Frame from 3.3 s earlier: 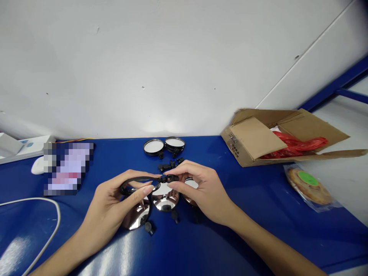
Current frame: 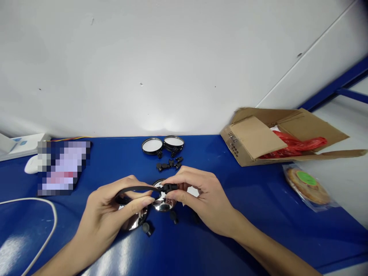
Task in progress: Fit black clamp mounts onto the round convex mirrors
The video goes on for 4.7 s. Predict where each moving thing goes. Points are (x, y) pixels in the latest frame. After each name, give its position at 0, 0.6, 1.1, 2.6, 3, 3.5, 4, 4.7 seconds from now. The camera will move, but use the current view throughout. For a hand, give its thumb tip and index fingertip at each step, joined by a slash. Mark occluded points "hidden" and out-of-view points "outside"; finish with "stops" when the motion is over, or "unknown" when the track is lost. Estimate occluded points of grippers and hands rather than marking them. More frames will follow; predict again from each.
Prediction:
round convex mirror: (137, 192) (139, 195) (146, 178) (164, 196) (163, 195) stops
black clamp mount: (170, 187) (170, 188) (168, 189) (170, 219) (169, 218) stops
round convex mirror: (152, 145) (152, 145) (152, 145) (152, 145) (152, 145) (152, 145) (153, 145) (139, 169)
black clamp mount: hidden hidden hidden hidden hidden hidden (177, 164) (187, 168)
left hand: (152, 193)/(152, 195) (157, 192)/(149, 199) (153, 184)/(143, 160) (141, 176)/(138, 165) (143, 176)/(140, 166) (149, 180)/(155, 159) (151, 173)/(154, 153) (133, 172)/(140, 172)
right hand: (165, 192)/(159, 188) (162, 196)/(158, 190) (167, 190)/(165, 187) (166, 241)/(157, 191) (163, 239)/(155, 190) (173, 177)/(168, 170) (187, 165)/(175, 164) (186, 169)/(185, 169)

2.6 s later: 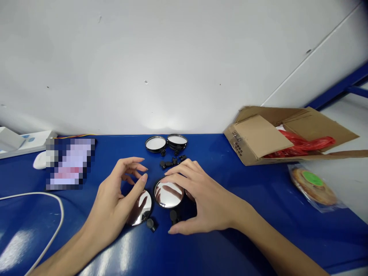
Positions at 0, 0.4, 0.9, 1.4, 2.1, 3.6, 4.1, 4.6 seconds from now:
round convex mirror: (156, 143) (156, 143) (156, 143) (158, 143) (145, 165) (145, 170) (148, 175) (152, 173)
black clamp mount: hidden hidden hidden (181, 162) (190, 167) (169, 194) (169, 200) (171, 193)
left hand: (146, 173)/(143, 162) (147, 173)/(144, 164) (153, 178)/(159, 157) (155, 170)/(158, 151) (138, 169)/(145, 169) unknown
right hand: (171, 237)/(161, 188) (168, 235)/(159, 187) (177, 175)/(172, 167) (191, 164)/(179, 162) (189, 167)/(188, 168) (167, 202)/(173, 198) (169, 211)/(173, 202) (161, 197)/(165, 202)

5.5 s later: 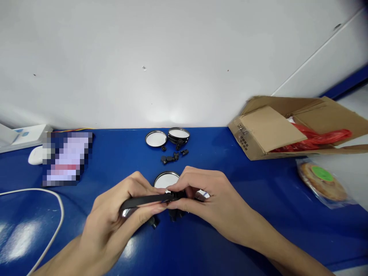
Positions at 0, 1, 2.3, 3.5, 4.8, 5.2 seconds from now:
round convex mirror: (144, 202) (139, 188) (151, 172) (203, 185) stops
black clamp mount: (178, 195) (174, 192) (178, 185) (204, 206) stops
left hand: (150, 199)/(159, 204) (158, 183)/(153, 194) (151, 167)/(154, 158) (149, 168)/(148, 151) (152, 173)/(152, 153) (153, 175)/(156, 160)
right hand: (165, 205)/(170, 201) (158, 204)/(169, 207) (175, 186)/(178, 182) (199, 218)/(195, 179) (182, 144)/(173, 139) (183, 139)/(176, 140)

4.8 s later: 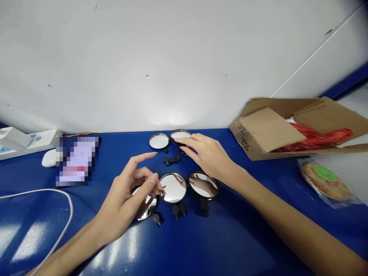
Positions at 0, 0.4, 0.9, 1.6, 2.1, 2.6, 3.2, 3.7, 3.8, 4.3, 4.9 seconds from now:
round convex mirror: (181, 135) (182, 134) (148, 169) (145, 173) (145, 175) (145, 177) (146, 179) (147, 183) (149, 185) (148, 179) (161, 180)
black clamp mount: hidden hidden hidden (190, 154) (194, 154) (177, 171) (177, 174) (177, 178) (176, 180) (174, 179) (180, 197)
left hand: (157, 174)/(156, 155) (158, 176)/(160, 162) (161, 171)/(156, 176) (157, 169)/(152, 170) (164, 175)/(153, 174) (165, 177)/(159, 171) (164, 179)/(158, 177) (161, 186)/(151, 193) (162, 187)/(150, 194) (161, 181)/(151, 155) (165, 202)/(157, 151)
right hand: (184, 146)/(176, 141) (185, 141)/(179, 142) (170, 184)/(164, 194) (191, 156)/(187, 155) (194, 156)/(192, 155) (174, 176)/(172, 170) (174, 180)/(170, 173) (171, 185)/(168, 177) (170, 186)/(167, 179) (173, 185)/(170, 178) (182, 216)/(181, 175)

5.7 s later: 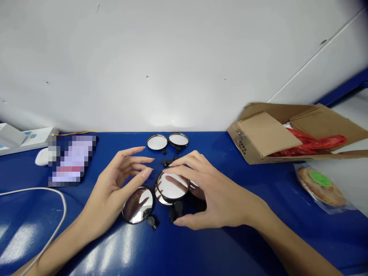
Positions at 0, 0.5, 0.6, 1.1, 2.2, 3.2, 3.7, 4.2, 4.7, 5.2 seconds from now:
round convex mirror: (178, 139) (178, 139) (178, 139) (178, 139) (147, 169) (141, 167) (141, 168) (145, 176) (146, 182) (147, 182)
black clamp mount: hidden hidden hidden (175, 159) hidden (184, 160) (190, 156) (176, 172) (177, 175) (177, 178)
left hand: (149, 169)/(144, 150) (144, 165)/(142, 155) (144, 164)/(142, 155) (147, 168)/(144, 157) (153, 167)/(154, 176) (153, 166)/(150, 165) (154, 169)/(150, 165) (159, 180)/(154, 170) (160, 186)/(157, 175) (162, 186)/(158, 176)
right hand: (174, 228)/(162, 177) (168, 234)/(161, 186) (167, 228)/(162, 183) (187, 153)/(175, 146) (171, 183)/(159, 187) (182, 165)/(180, 163) (191, 158)/(185, 154) (174, 178)/(177, 172) (178, 175)/(173, 175) (178, 179)/(172, 177)

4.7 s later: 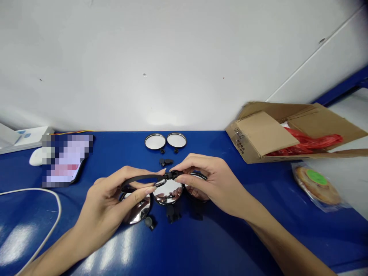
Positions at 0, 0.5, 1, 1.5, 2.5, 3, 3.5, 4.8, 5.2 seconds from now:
round convex mirror: (143, 182) (144, 182) (146, 184) (148, 174) (131, 205) stops
black clamp mount: (175, 175) (175, 178) (174, 179) (171, 183) (144, 227) stops
round convex mirror: (176, 140) (176, 140) (176, 140) (176, 140) (176, 140) (176, 140) (176, 140) (169, 147) (143, 181)
left hand: (157, 186)/(154, 176) (159, 186)/(155, 176) (158, 189)/(155, 180) (156, 187)/(149, 152) (126, 218)/(146, 190) (130, 217)/(145, 196) (136, 226)/(150, 172) (145, 179)/(148, 163) (152, 178)/(151, 171)
right hand: (175, 175)/(170, 175) (175, 179)/(169, 177) (171, 183)/(166, 179) (170, 185)/(171, 180) (180, 173)/(173, 175) (185, 164)/(178, 155) (190, 152)/(180, 145) (183, 156)/(203, 155) (169, 181)/(177, 180)

